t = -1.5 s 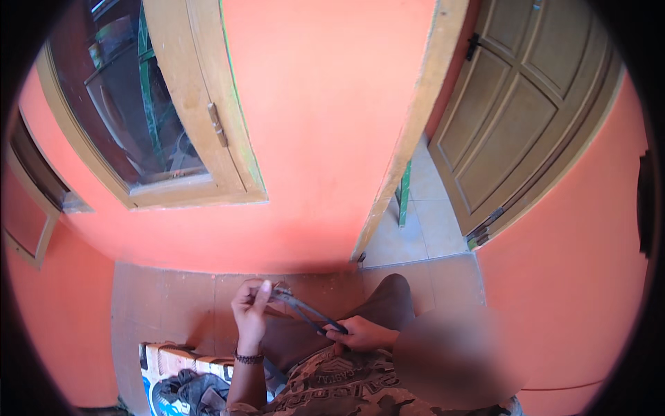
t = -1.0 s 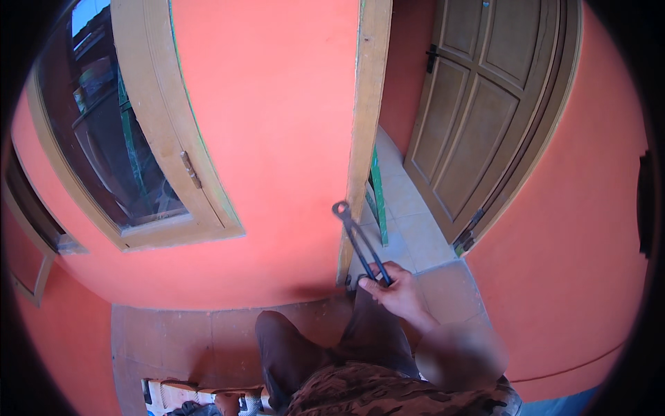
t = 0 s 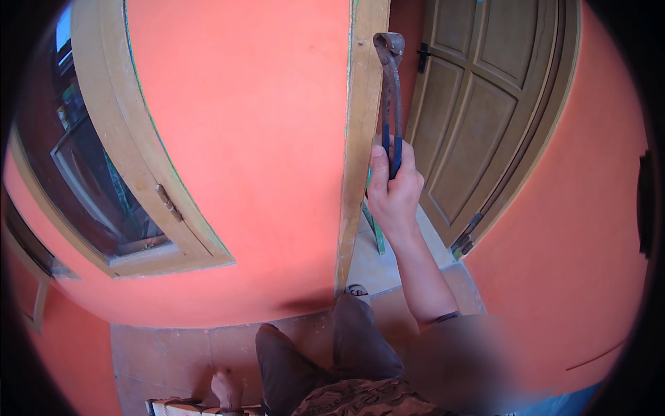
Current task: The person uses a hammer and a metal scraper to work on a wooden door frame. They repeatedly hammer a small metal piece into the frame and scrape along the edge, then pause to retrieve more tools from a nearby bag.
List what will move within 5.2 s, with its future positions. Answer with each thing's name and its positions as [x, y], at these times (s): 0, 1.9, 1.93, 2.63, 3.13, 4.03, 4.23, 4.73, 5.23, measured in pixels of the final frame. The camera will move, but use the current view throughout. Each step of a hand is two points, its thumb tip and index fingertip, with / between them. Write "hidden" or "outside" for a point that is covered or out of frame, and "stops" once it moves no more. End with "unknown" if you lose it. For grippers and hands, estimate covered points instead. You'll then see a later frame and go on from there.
metal pincers with dark blue handles: [392, 102] [398, 99] [410, 98] [386, 100] [411, 125] [400, 215] [392, 122] [378, 99] [409, 211]
left hand: [237, 370]/[232, 370] [353, 190]/[359, 155] [352, 190]/[358, 155] [351, 188]/[359, 155] [350, 185]/[359, 149] [365, 110]/[352, 57] [354, 112]/[344, 65] [343, 95]/[334, 55] [350, 72]/[357, 62]
right hand: [385, 149]/[389, 140] [389, 151]/[393, 145] [393, 152]/[397, 146] [383, 148]/[390, 143] [393, 170]/[394, 166] [389, 247]/[388, 241] [387, 176]/[392, 161] [383, 151]/[387, 140] [394, 241]/[394, 236]

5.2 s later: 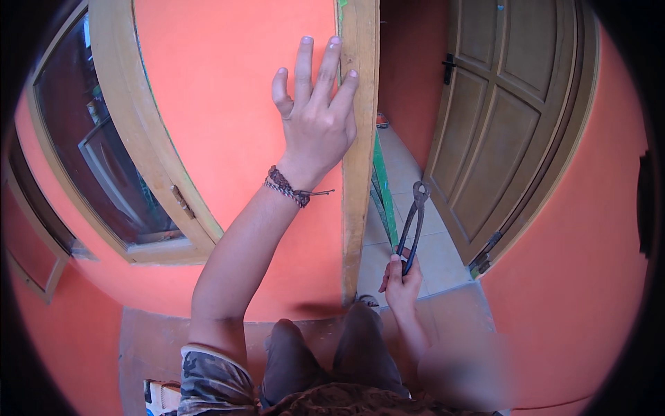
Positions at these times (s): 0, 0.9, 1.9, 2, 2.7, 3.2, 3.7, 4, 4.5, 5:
metal pincers with dark blue handles: [412, 227] [401, 249] [410, 252] [410, 252] [418, 270] [424, 280] [376, 319] [280, 377] outside outside
left hand: [343, 89]/[350, 79] [345, 73]/[347, 65] [345, 59]/[343, 41] [343, 50]/[340, 37] [363, 236]/[351, 197] [356, 291]/[350, 260] [334, 350]/[329, 340] [297, 360]/[310, 361] outside outside
right hand: [395, 256]/[396, 251] [386, 276]/[386, 270] [393, 280]/[394, 275] [392, 280]/[393, 274] [396, 294]/[399, 288] [402, 303]/[405, 297] [373, 337]/[380, 333] [312, 392]/[299, 367] [262, 380]/[266, 379] [263, 385]/[265, 384]

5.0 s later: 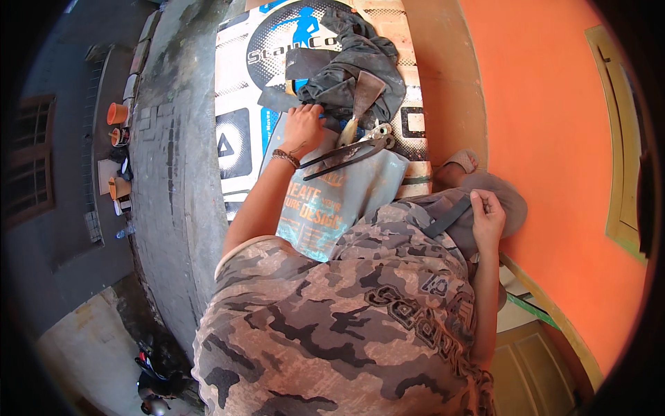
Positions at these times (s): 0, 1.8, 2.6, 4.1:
flat dark rectangular scraper blade: hidden [296, 100] [304, 130] [495, 226]
left hand: [322, 121]/[319, 114] [279, 82]/[282, 85] [303, 114]/[284, 99] [346, 134]/[342, 126]
right hand: [474, 194]/[473, 193] [481, 206]/[481, 202] [483, 209]/[482, 206] [505, 219]/[503, 211]

